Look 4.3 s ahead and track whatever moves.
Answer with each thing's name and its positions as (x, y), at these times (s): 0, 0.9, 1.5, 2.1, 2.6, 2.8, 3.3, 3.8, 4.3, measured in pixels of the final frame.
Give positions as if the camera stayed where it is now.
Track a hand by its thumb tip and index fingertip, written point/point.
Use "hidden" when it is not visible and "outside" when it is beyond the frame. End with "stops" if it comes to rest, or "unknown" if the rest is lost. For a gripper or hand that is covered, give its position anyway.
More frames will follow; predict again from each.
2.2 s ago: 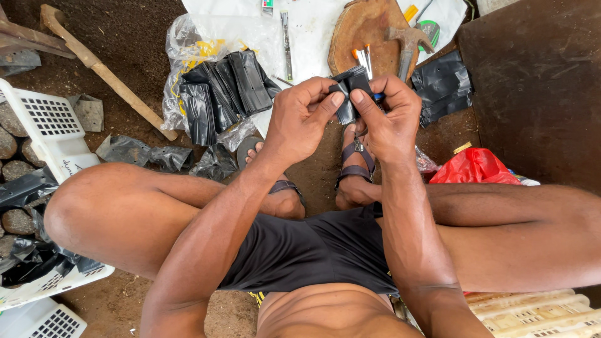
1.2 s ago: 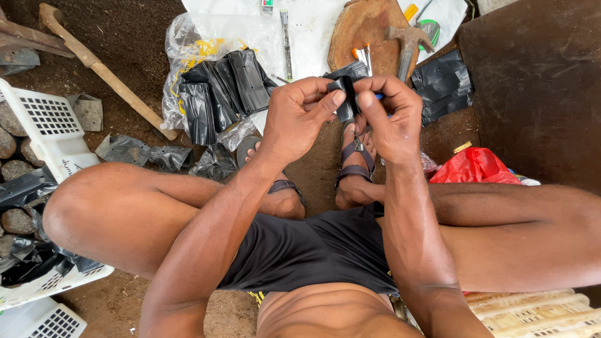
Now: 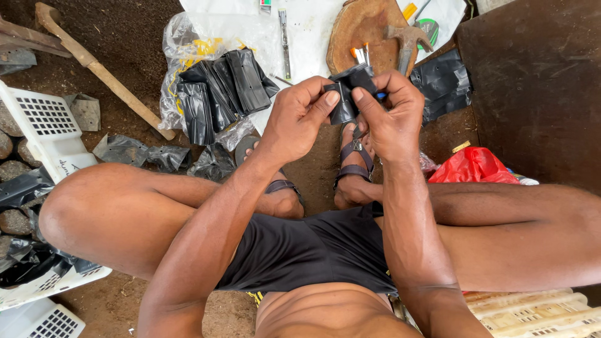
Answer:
small blue and metal stapler: (381, 97) (380, 98) (378, 98) (380, 98) (386, 98) (388, 98) (383, 107) (381, 99) (377, 114)
left hand: (338, 95)/(340, 99) (342, 100)/(344, 94) (342, 98)/(343, 94) (346, 103)/(347, 98) (344, 107)/(347, 102) (345, 104)/(345, 98) (345, 103)/(344, 105) (341, 98)/(346, 101) (341, 99)/(346, 97)
right hand: (353, 89)/(363, 92) (358, 93)/(361, 98) (352, 94)/(360, 97) (353, 93)/(362, 98) (358, 87)/(367, 95) (364, 91)/(380, 73) (349, 105)/(360, 98) (360, 96)/(359, 94) (339, 121)/(356, 95)

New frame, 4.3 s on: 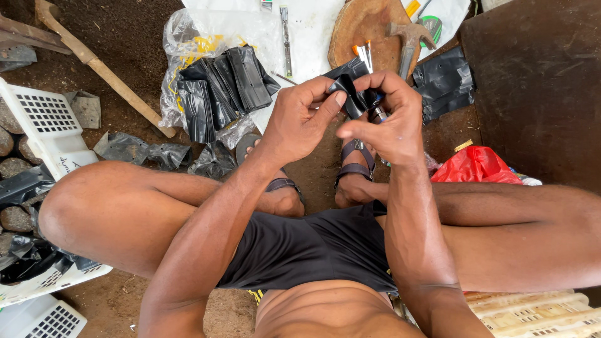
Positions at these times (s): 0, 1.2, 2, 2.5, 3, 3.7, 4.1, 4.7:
small blue and metal stapler: (379, 112) (390, 111) (382, 113) (391, 99) (385, 113) (383, 112) (382, 111) (379, 116)
left hand: (343, 97)/(348, 95) (345, 103)/(347, 97) (344, 99)/(348, 95) (346, 103)/(350, 100) (346, 101)/(346, 99) (342, 99)/(349, 98) (313, 82)/(340, 93) (304, 82)/(320, 39)
right hand: (341, 119)/(359, 93) (359, 98)/(361, 92) (352, 109)/(363, 93) (361, 81)/(370, 87) (356, 105)/(363, 92) (360, 90)/(365, 94) (340, 112)/(373, 60) (337, 128)/(368, 58)

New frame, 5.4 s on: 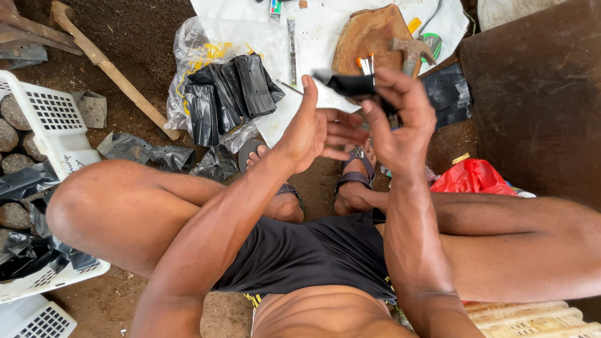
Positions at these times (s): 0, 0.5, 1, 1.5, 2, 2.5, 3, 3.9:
stack of black plastic bags: (349, 84) (305, 89) (320, 94) (331, 89) (322, 89) (323, 85) (327, 91) (313, 79)
small blue and metal stapler: (397, 114) (377, 118) (358, 122) (369, 115) (366, 117) (373, 115) (381, 116) (364, 137)
left hand: (302, 81)/(359, 123) (285, 60)/(321, 53) (316, 73)/(348, 71) (334, 103)/(334, 59) (327, 89)/(332, 50) (328, 90)/(337, 66) (328, 104)/(343, 76) (332, 103)/(334, 57)
right hand: (367, 100)/(382, 75) (349, 125)/(340, 118) (331, 121)/(333, 112) (348, 111)/(349, 111) (337, 122)/(342, 113) (348, 118)/(353, 110) (354, 108)/(357, 109) (347, 120)/(350, 109)

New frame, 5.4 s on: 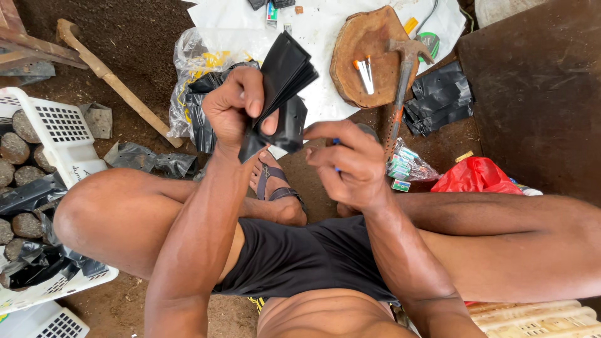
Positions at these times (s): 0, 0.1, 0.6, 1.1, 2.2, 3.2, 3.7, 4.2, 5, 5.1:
stack of black plastic bags: (280, 96) (279, 101) (292, 96) (278, 68) (292, 67) (308, 72) (312, 76) (314, 87) (315, 78) (307, 75)
small blue and metal stapler: (336, 155) (338, 154) (348, 150) (331, 140) (343, 128) (345, 131) (348, 130) (386, 123) (380, 123) (367, 124)
left hand: (245, 92)/(248, 109) (243, 96)/(239, 117) (253, 100)/(264, 113) (294, 87)/(291, 41) (313, 104)/(313, 48) (323, 118)/(334, 65) (328, 121)/(339, 67) (317, 101)/(333, 72) (317, 85)/(320, 87) (307, 76)/(314, 77)
right hand: (313, 151)/(313, 156) (314, 157)/(315, 161) (333, 141)/(339, 129) (324, 131)/(325, 106) (350, 130)/(333, 108) (346, 135)/(344, 109) (346, 136)/(347, 114) (345, 123)/(360, 108) (352, 116)/(354, 118) (347, 124)/(345, 116)

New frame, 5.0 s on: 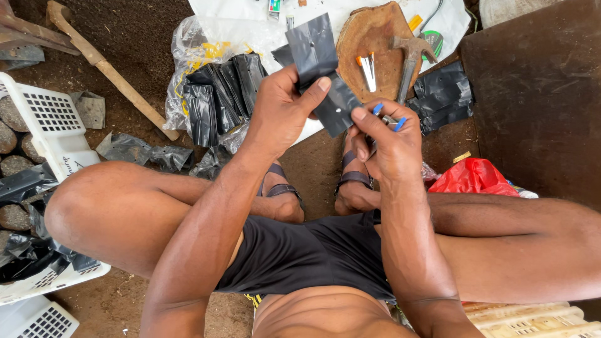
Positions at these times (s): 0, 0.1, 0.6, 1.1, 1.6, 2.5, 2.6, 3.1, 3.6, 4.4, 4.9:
stack of black plastic bags: (321, 73) (313, 69) (302, 64) (312, 67) (316, 69) (317, 74) (320, 73) (301, 64) (307, 66) (314, 69) (326, 72)
small blue and metal stapler: (386, 121) (373, 121) (341, 133) (344, 126) (344, 127) (377, 116) (375, 119) (354, 127) (345, 128) (348, 128) (396, 122)
left hand: (323, 80)/(326, 82) (314, 71)/(320, 72) (304, 60)/(316, 65) (316, 70)/(319, 83) (320, 75)/(322, 88) (316, 69)/(312, 100) (318, 72)/(314, 102) (297, 55)/(310, 71) (304, 59)/(313, 79) (311, 66)/(312, 95) (332, 103)/(339, 83)
right hand: (358, 113)/(359, 116) (353, 121)/(350, 113) (345, 129)/(335, 114) (349, 124)/(338, 107) (344, 123)/(341, 117) (349, 109)/(353, 114) (348, 109)/(351, 116) (368, 118)/(344, 102) (353, 121)/(337, 107) (353, 119)/(343, 110) (362, 120)/(369, 99)

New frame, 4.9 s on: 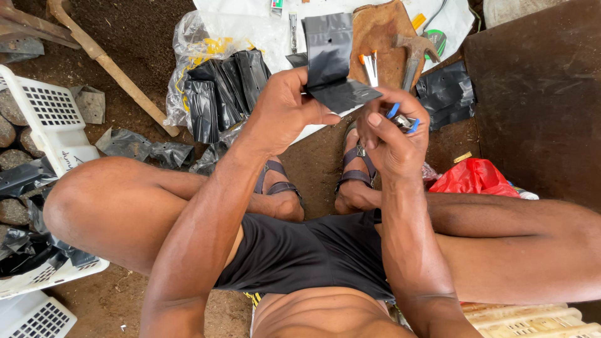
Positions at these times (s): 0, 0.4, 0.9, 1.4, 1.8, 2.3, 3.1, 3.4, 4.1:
stack of black plastic bags: (331, 69) (323, 69) (319, 65) (314, 62) (322, 65) (326, 67) (328, 70) (318, 67) (327, 74)
small blue and metal stapler: (401, 121) (389, 119) (377, 121) (352, 125) (353, 122) (350, 122) (353, 123) (373, 115) (392, 114)
left hand: (336, 101)/(344, 81) (317, 65)/(320, 91) (315, 63)/(316, 89) (310, 58)/(314, 78) (317, 64)/(315, 90) (322, 69)/(321, 93) (326, 71)/(322, 96) (314, 71)/(327, 73) (321, 74)/(323, 98)
right hand: (366, 118)/(374, 98) (356, 106)/(361, 109) (354, 122)/(352, 113) (363, 113)/(342, 105) (363, 111)/(345, 104) (354, 112)/(347, 109) (357, 109)/(351, 111) (361, 119)/(352, 106) (358, 107)/(365, 108)

